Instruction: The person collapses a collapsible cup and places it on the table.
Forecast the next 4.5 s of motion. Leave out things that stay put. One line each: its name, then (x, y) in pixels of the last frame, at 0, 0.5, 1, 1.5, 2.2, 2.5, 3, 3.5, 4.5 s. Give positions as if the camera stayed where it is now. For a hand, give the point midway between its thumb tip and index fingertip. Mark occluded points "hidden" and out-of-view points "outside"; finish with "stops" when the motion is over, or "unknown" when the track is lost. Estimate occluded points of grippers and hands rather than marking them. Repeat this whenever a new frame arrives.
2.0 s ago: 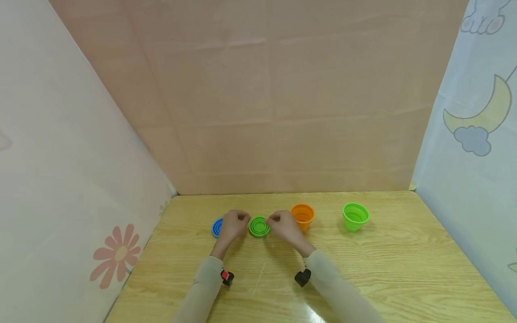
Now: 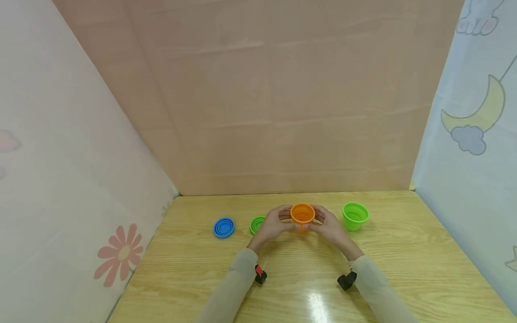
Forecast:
orange collapsible cup: (302, 217) (302, 217) (302, 219) (300, 229) (289, 240) (288, 239) (286, 245) stops
left hand: (302, 216) (302, 216) (303, 220) (300, 231) (290, 242) (289, 240) (287, 238) (288, 240) (284, 237)
right hand: (311, 216) (312, 218) (311, 221) (309, 233) (301, 244) (300, 243) (302, 238) (302, 242) (300, 242)

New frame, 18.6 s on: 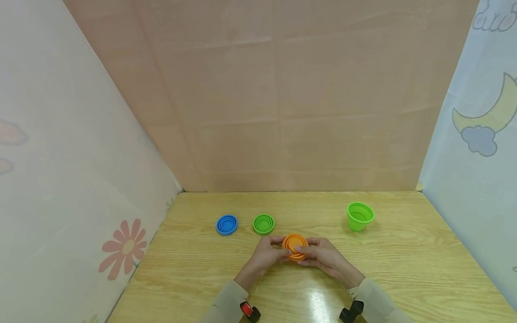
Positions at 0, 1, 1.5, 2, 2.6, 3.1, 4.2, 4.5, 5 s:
right hand: (300, 248) (302, 248) (303, 245) (304, 248) (307, 245) (309, 246) (310, 245) (311, 247) (315, 242)

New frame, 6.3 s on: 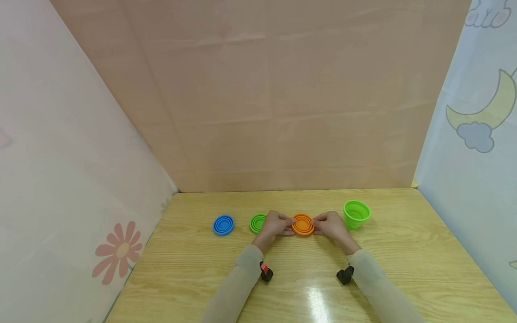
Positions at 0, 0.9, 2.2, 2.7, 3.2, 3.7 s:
green collapsible cup: (356, 214) (356, 214) (356, 214) (355, 215) (351, 213) (336, 218)
left hand: (299, 224) (298, 220) (349, 214) (357, 217) (353, 215) (335, 222)
right hand: (318, 225) (322, 223) (375, 215) (369, 217) (363, 216) (347, 222)

